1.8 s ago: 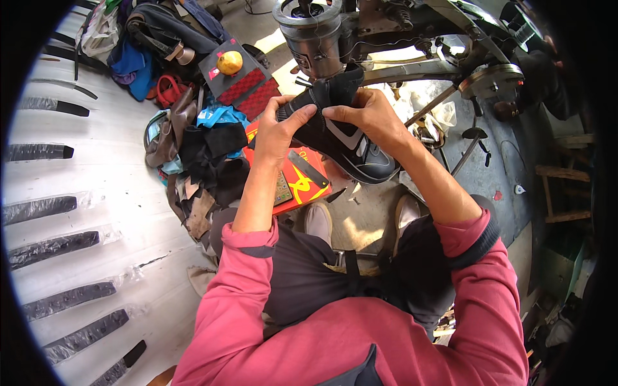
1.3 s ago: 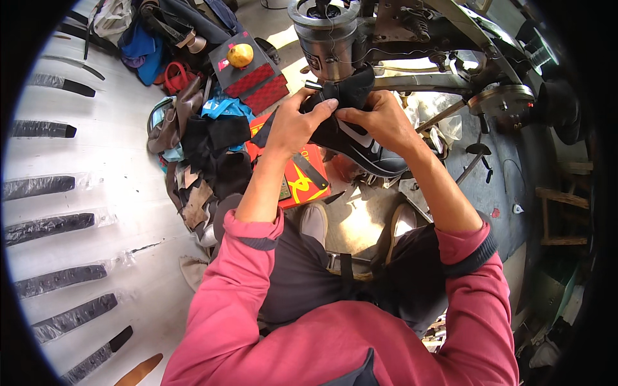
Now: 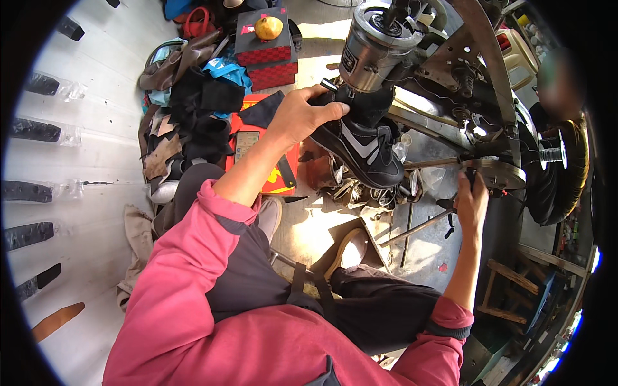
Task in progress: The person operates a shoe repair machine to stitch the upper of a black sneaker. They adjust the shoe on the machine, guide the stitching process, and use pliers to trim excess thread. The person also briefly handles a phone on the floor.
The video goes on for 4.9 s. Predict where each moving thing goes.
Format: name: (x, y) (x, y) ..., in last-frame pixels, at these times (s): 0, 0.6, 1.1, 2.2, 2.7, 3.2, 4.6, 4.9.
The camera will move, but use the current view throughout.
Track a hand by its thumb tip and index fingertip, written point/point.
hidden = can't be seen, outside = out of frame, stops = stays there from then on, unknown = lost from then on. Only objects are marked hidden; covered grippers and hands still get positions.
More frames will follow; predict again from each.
left hand: (345, 109)/(336, 104) (344, 106)/(339, 104) (345, 102)/(336, 98) (341, 97)/(336, 94) (340, 97)/(335, 92) (340, 94)/(337, 90) (340, 82)/(328, 76) (342, 82)/(327, 74)
right hand: (468, 176)/(466, 180) (462, 177)/(460, 182) (462, 179)/(461, 183) (492, 185)/(491, 185) (512, 182)/(508, 185) (471, 174)/(468, 174) (500, 178)/(496, 178) (481, 186)/(481, 187)

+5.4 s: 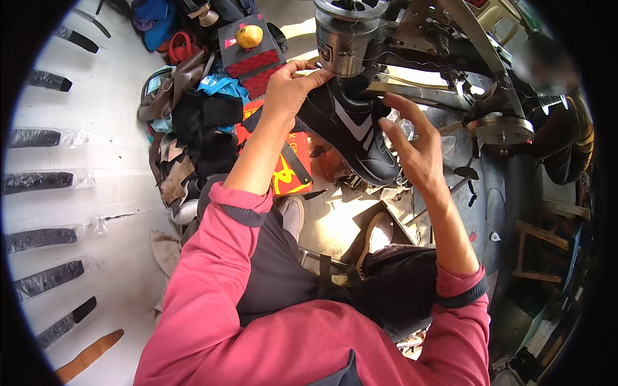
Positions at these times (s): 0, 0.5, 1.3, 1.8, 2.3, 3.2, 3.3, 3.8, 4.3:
black sneaker with grey stripes: (350, 130) (348, 135) (338, 144) (341, 146) (341, 143) (339, 136) stops
left hand: (330, 70)/(318, 66) (322, 74)/(315, 68) (314, 84)/(306, 74) (315, 85)/(306, 76) (317, 85)/(308, 76) (328, 95)/(306, 75) stops
right hand: (390, 127)/(394, 107) (353, 115)/(360, 103) (346, 96)/(341, 108) (352, 94)/(343, 104) (348, 95)/(342, 104) (356, 114)/(361, 104) (362, 117)/(367, 102) (457, 139)/(454, 137) (346, 90)/(340, 105)

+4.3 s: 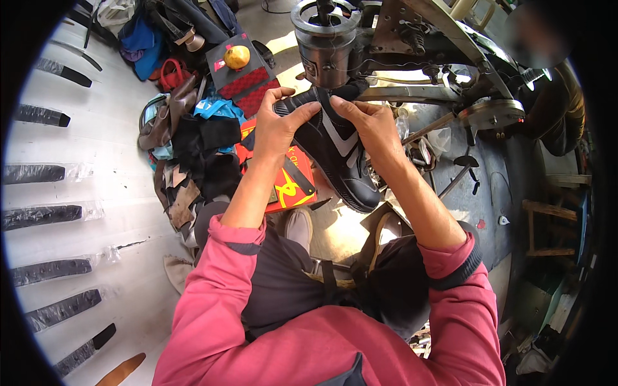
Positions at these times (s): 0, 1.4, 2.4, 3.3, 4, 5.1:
black sneaker with grey stripes: (336, 147) (340, 141) (350, 141) (351, 144) (346, 144) (342, 144)
left hand: (317, 106)/(296, 92) (323, 108)/(300, 92) (328, 107)/(307, 102) (321, 103)/(305, 103) (320, 100)/(303, 97) (320, 98)/(295, 87)
right hand: (336, 100)/(333, 115) (335, 121)/(336, 120) (459, 133)/(466, 129) (457, 126)/(456, 126) (504, 114)/(500, 116) (497, 115)/(493, 120)

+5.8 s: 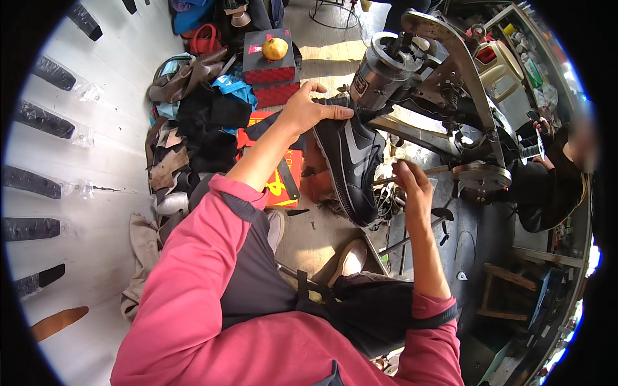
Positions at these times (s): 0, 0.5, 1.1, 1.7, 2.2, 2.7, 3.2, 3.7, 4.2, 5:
black sneaker with grey stripes: (350, 159) (342, 162) (342, 157) (338, 166) (333, 164) (330, 164) (325, 163) (325, 163) (325, 158) (326, 157)
left hand: (347, 113)/(326, 94) (349, 113)/(331, 92) (343, 116)/(326, 90) (341, 113)/(328, 93) (340, 114)/(326, 92) (338, 110)/(324, 92) (336, 104)/(325, 90) (334, 103)/(324, 90) (334, 101)/(323, 85) (335, 97)/(323, 82)
right hand: (404, 166)/(399, 161) (360, 133)/(358, 130) (358, 127)/(354, 132) (383, 119)/(389, 110) (405, 137)/(408, 123) (443, 184)/(446, 187) (490, 192)/(492, 191) (499, 188)/(497, 185) (498, 184)/(493, 184) (453, 190)/(454, 189)

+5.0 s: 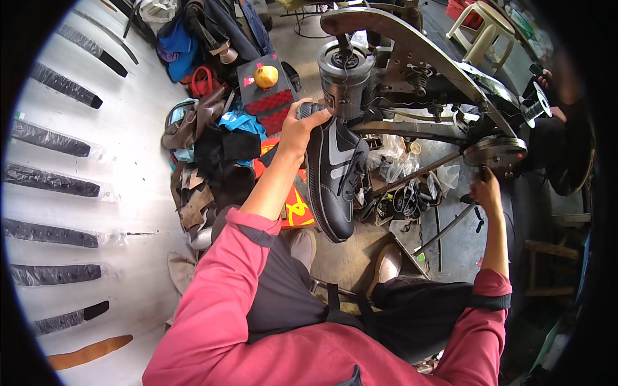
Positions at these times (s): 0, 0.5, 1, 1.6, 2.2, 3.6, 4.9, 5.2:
black sneaker with grey stripes: (335, 171) (336, 167) (336, 164) (337, 162) (327, 158) (342, 156) (347, 155) (336, 155)
left hand: (328, 111)/(315, 99) (332, 109)/(320, 100) (333, 107)/(321, 97) (333, 103)/(324, 95) (337, 100)/(335, 90) (345, 97)/(341, 87) (342, 102)/(331, 96) (336, 101)/(327, 93)
right hand: (474, 173)/(475, 172) (497, 168)/(498, 166) (517, 158)/(517, 158) (521, 155)/(519, 157) (523, 153)/(521, 155) (523, 158)/(523, 158) (443, 105)/(442, 98) (425, 116)/(426, 105)

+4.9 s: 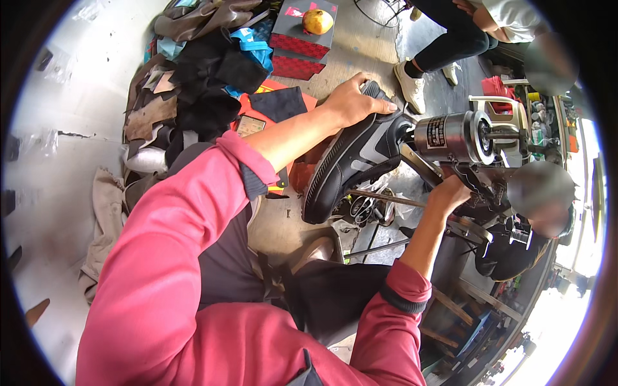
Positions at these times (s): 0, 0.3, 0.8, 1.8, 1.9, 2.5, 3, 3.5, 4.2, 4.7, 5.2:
black sneaker with grey stripes: (355, 152) (351, 150) (353, 141) (351, 143) (350, 138) (343, 137) (344, 136) (339, 135) (333, 141) (331, 141) (333, 128)
black-handled scissors: hidden hidden hidden (367, 214) (367, 214) (364, 203) (361, 221) (384, 224) (380, 178) (381, 182) (376, 195)
left hand: (388, 107)/(376, 90) (392, 106)/(380, 88) (388, 102)/(369, 69) (385, 99)/(370, 63) (382, 97)/(367, 63) (374, 97)/(363, 65) (379, 99)/(367, 68) (378, 99)/(361, 67) (378, 104)/(366, 82) (374, 102)/(366, 80) (366, 97)/(357, 64)
right hand: (453, 166)/(455, 159) (436, 164)/(442, 156) (431, 201)/(440, 187) (421, 215)/(429, 207) (383, 221)/(390, 216) (352, 205)/(362, 208) (353, 213)/(350, 224) (367, 233)/(385, 239) (361, 187)/(382, 187) (358, 188)/(382, 195) (359, 207)/(374, 215)

